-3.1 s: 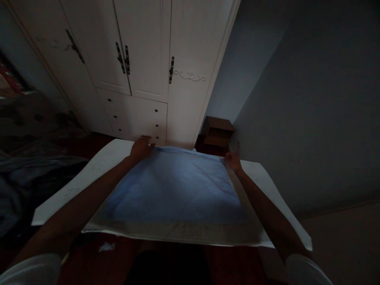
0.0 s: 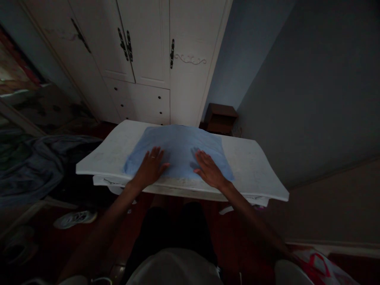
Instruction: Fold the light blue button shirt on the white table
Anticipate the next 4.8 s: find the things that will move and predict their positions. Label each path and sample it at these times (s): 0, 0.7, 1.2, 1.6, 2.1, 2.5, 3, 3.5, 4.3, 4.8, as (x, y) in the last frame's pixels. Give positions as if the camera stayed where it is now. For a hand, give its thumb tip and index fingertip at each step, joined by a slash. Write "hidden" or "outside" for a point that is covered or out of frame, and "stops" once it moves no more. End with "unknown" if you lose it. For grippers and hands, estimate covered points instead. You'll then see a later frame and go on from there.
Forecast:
left hand: (165, 164)/(162, 151) (173, 159)/(174, 151) (178, 149)/(176, 141) (172, 144)/(173, 141) (152, 150)/(153, 144) (133, 145)/(135, 144) (128, 168)/(127, 170) (132, 165)/(127, 163) (151, 155)/(154, 149) (160, 164)/(168, 158)
right hand: (194, 171)/(195, 153) (177, 170)/(176, 158) (175, 135)/(181, 130) (178, 135)/(182, 132) (178, 136)/(182, 132) (173, 136)/(176, 130) (145, 139)/(149, 132) (143, 139)/(149, 133) (149, 132)/(153, 127) (153, 135)/(157, 128)

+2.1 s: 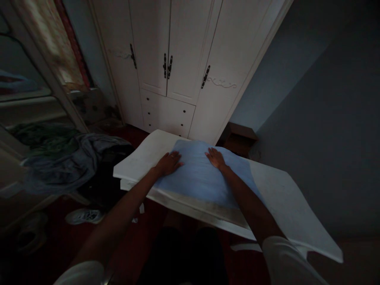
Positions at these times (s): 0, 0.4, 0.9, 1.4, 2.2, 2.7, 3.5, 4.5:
light blue shirt: (205, 173) (205, 173) (213, 174) (215, 175) (214, 175) (215, 175) (225, 171) (233, 173)
left hand: (183, 163)/(182, 156) (168, 156)/(167, 154) (161, 179)/(158, 180) (165, 176)/(161, 173) (185, 170)/(189, 164) (193, 182)/(201, 176) (212, 168)/(218, 155) (271, 203)/(271, 198)
right hand: (206, 153)/(208, 149) (201, 152)/(205, 146) (175, 150)/(178, 144) (174, 150)/(177, 144) (182, 145)/(184, 140) (183, 148)/(187, 141) unknown

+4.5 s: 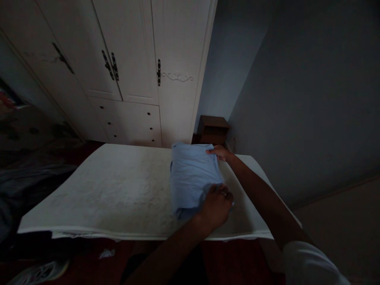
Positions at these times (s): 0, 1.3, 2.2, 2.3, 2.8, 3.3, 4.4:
left hand: (231, 203)/(232, 196) (173, 211)/(186, 192) (184, 209)/(196, 204) (182, 212)/(194, 207) (176, 211)/(184, 196) (169, 213)/(179, 199) (194, 218)/(191, 192)
right hand: (203, 152)/(207, 152) (199, 159)/(204, 154) (206, 189)/(207, 172) (214, 193)/(212, 179) (224, 209)/(228, 208) (238, 207)/(237, 211) (211, 187)/(209, 178)

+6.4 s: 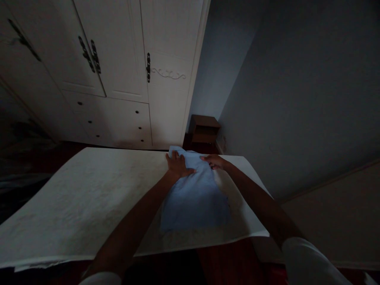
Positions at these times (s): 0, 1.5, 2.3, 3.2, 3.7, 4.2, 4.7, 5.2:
light blue shirt: (194, 192) (191, 191) (195, 190) (193, 189) (192, 187) (194, 195) (197, 196) (197, 199)
left hand: (196, 169)/(181, 155) (194, 157)/(190, 149) (197, 172)/(194, 163) (200, 247)/(202, 224) (189, 262)/(195, 246) (159, 225)/(157, 216) (169, 216)/(166, 216) (180, 221)/(173, 221)
right hand: (201, 161)/(204, 162) (209, 199)/(208, 181) (201, 161)/(199, 156) (195, 155)/(197, 152) (191, 166)/(194, 159) unknown

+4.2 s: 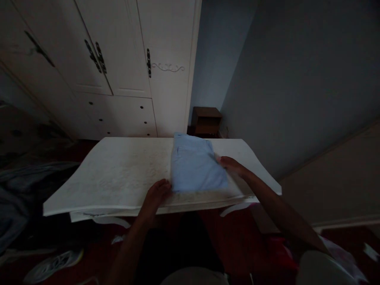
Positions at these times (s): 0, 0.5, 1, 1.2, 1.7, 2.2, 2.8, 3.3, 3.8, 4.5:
light blue shirt: (195, 165) (198, 166) (198, 166) (197, 167) (191, 172) (185, 175) (189, 173) (230, 167) (239, 163) (235, 160)
left hand: (170, 184)/(168, 181) (176, 178)/(174, 180) (185, 181)/(180, 184) (186, 180)/(181, 182) (172, 185)/(167, 186) (162, 191)/(157, 193) (172, 188)/(167, 186) (222, 179)/(216, 177) (241, 177)/(223, 163) (254, 202)/(252, 179)

